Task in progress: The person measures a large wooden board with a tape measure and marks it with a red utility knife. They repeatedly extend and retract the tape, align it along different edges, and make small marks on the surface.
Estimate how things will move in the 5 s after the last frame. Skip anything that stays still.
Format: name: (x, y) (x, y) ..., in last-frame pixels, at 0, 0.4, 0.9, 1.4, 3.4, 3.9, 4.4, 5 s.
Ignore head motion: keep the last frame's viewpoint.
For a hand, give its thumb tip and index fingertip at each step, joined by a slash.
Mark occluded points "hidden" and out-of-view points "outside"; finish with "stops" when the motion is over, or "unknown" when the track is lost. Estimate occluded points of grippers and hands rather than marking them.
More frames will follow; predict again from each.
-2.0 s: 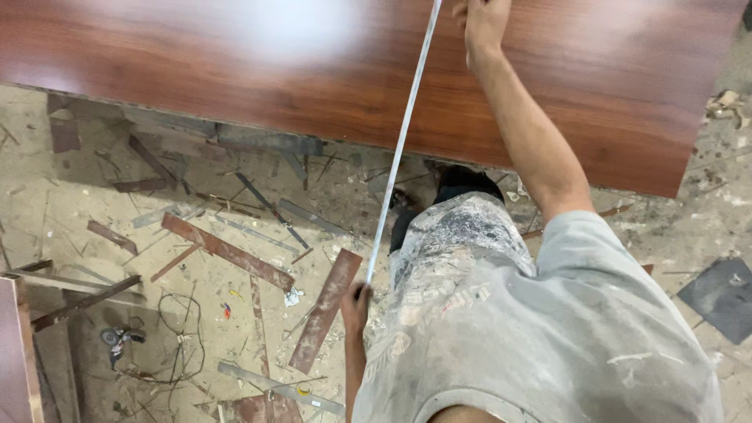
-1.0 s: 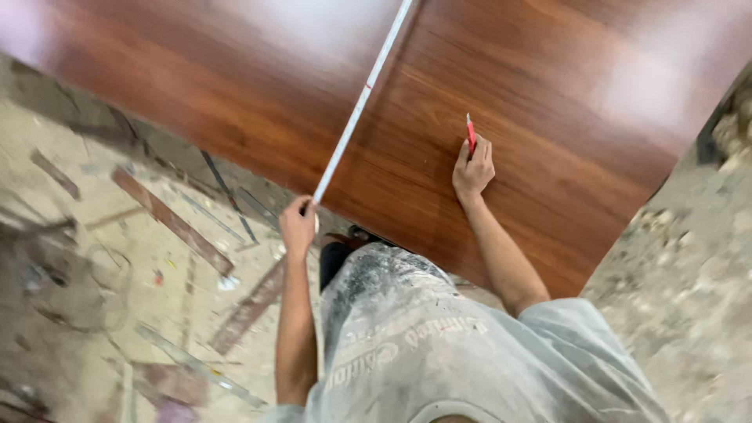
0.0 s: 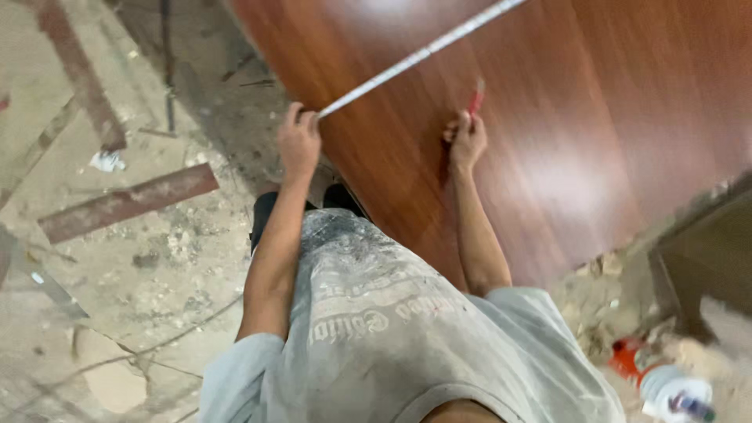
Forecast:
blue and white tape measure: (308, 122) (308, 131) (302, 140) (303, 141) (301, 144) (314, 132) (282, 204) (103, 157)
red utility knife: (475, 103) (469, 89) (502, 50) hidden hidden (471, 109) (413, 134) (115, 88)
left hand: (316, 115)/(314, 112) (317, 119)/(314, 114) (318, 120)/(320, 106) (321, 124)/(320, 109) (319, 129)/(318, 118) (334, 123)/(330, 124) (299, 166)/(304, 172) (101, 112)/(122, 129)
right hand: (467, 108)/(459, 110) (467, 92)/(461, 94) (499, 37)/(499, 45) (502, 33)/(507, 43) unknown

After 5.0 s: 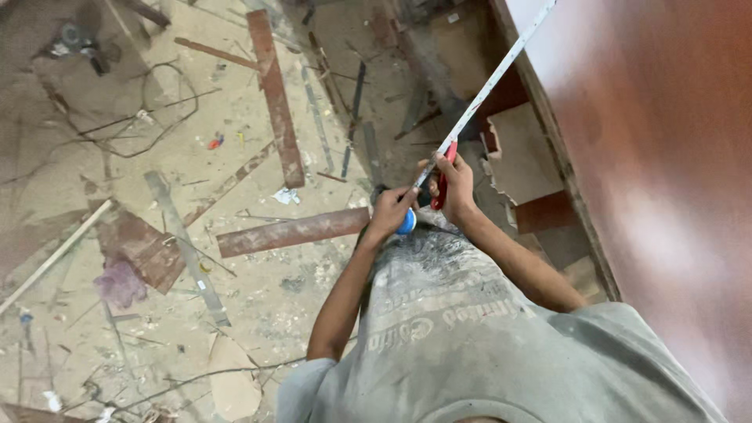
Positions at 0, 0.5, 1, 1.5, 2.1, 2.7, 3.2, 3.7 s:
blue and white tape measure: (404, 221) (277, 153) (234, 50) outside outside outside outside outside
red utility knife: (445, 174) outside outside outside outside outside outside outside
left hand: (417, 188)/(418, 199) (291, 142)/(288, 135) (241, 21)/(246, 26) outside outside outside outside outside
right hand: (443, 154)/(438, 158) outside outside outside outside outside outside outside

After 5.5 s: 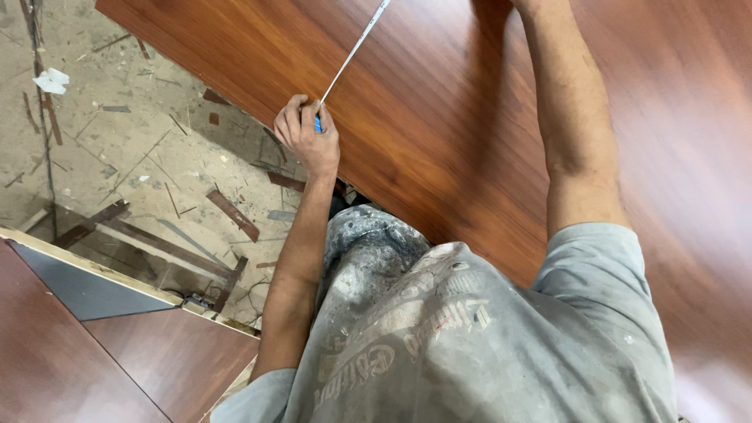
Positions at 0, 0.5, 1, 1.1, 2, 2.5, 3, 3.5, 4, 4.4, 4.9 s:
blue and white tape measure: (318, 123) (316, 126) (315, 114) (309, 101) (236, 197) (291, 247) (235, 340) (191, 354) hidden hidden hidden
red utility knife: hidden hidden hidden outside (366, 202) (288, 271) (218, 347) (172, 358) (351, 357) outside outside
left hand: (321, 105)/(318, 105) (320, 107)/(317, 107) (320, 98)/(314, 97) (317, 85)/(310, 84) (259, 166)/(273, 153) (301, 230)/(320, 215) (326, 251)/(335, 238) (403, 287)/(386, 291) (472, 361)/(477, 353) (539, 384)/(538, 370) (619, 416)/(619, 404)

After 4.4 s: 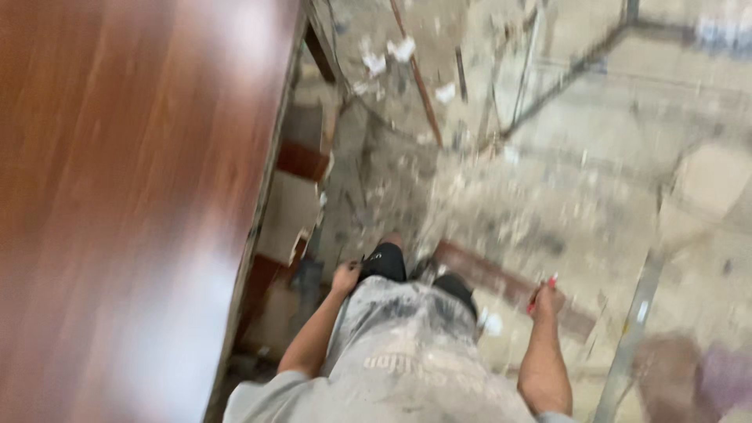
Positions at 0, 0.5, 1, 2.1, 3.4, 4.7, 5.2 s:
red utility knife: (544, 294) (506, 91) outside outside outside hidden hidden
left hand: (367, 258)/(362, 254) (382, 84)/(376, 86) outside outside outside outside outside
right hand: (543, 272)/(539, 276) (494, 80)/(495, 94) outside outside outside outside outside

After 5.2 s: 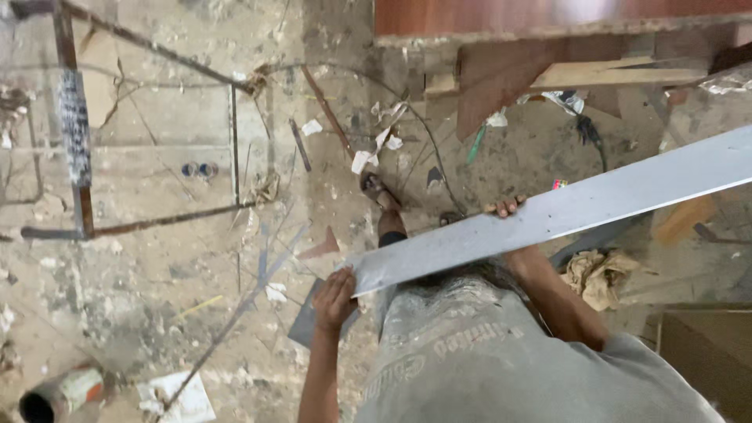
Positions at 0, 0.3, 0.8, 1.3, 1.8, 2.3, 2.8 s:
red utility knife: hidden hidden (413, 72) outside outside outside outside
long metal straightedge: (564, 211) (488, 139) (440, 41) outside outside outside outside
left hand: (349, 280)/(352, 275) (280, 196)/(279, 192) (216, 40)/(214, 28) outside outside outside outside
right hand: (527, 207)/(521, 203) (474, 142)/(461, 133) (421, 60)/(402, 52) outside outside outside outside

